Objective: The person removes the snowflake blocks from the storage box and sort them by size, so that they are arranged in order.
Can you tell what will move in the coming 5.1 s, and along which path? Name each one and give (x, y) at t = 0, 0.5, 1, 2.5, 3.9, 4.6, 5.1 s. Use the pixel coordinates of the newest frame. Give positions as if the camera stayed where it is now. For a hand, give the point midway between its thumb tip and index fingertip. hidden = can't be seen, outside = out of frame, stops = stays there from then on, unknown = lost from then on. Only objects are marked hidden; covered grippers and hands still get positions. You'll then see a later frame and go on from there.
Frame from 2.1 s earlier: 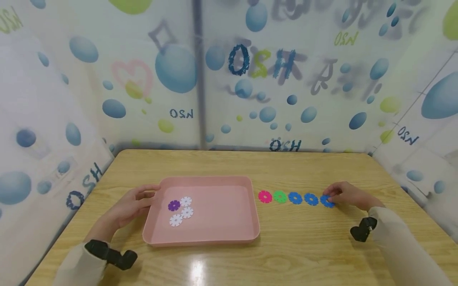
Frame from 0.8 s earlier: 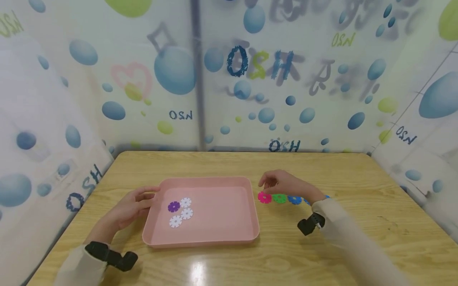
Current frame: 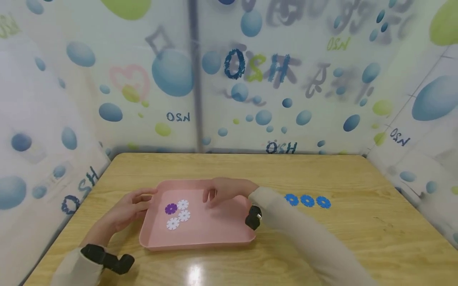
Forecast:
white snowflake block: (184, 215) (184, 215) (182, 216) (192, 209) (285, 179) (332, 194) (337, 202)
right hand: (202, 204) (182, 213) (178, 216) (187, 207) (282, 176) (328, 191) (333, 200)

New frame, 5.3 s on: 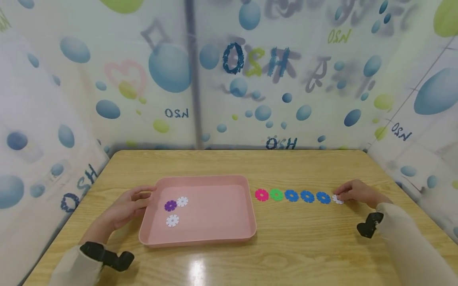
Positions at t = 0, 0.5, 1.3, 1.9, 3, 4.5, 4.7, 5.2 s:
right hand: (333, 196) (332, 196) (300, 181) (243, 182) (186, 198) (176, 202) stops

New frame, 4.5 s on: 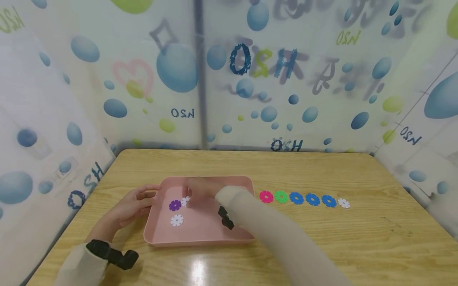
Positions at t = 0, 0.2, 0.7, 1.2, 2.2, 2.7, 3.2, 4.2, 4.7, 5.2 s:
white snowflake block: (185, 201) (186, 201) (186, 200) (186, 202) (242, 179) (283, 176) (325, 184) (356, 201) stops
right hand: (181, 201) (181, 202) (182, 201) (180, 202) (236, 177) (278, 175) (320, 183) (352, 199) (351, 201) (349, 196)

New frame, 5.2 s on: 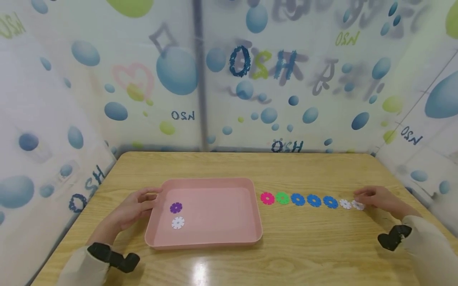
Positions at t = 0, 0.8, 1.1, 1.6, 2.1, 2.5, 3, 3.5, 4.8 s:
right hand: (351, 196) (284, 183) (259, 185) (224, 189) (197, 203) (183, 217) (177, 222) stops

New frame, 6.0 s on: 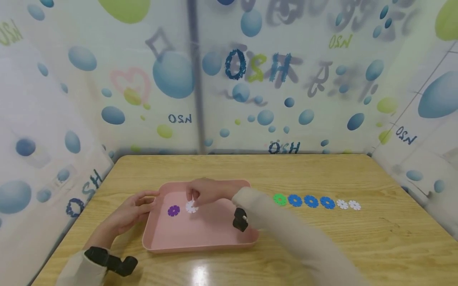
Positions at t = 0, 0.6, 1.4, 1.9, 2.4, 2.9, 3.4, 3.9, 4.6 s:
white snowflake block: (191, 207) (239, 185) (308, 181) (336, 190) (352, 197) (367, 203) stops
right hand: (187, 203) (236, 182) (306, 180) (334, 188) unknown

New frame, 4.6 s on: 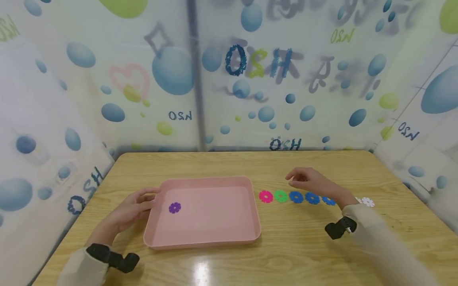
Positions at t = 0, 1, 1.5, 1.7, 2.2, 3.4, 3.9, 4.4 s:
purple snowflake block: (175, 207) (175, 207) (175, 207) (175, 207) (174, 207) (177, 205) (206, 202) (249, 191)
right hand: (284, 182) (208, 198) (182, 206) (175, 206) (170, 208) (172, 205) (201, 200) (245, 190)

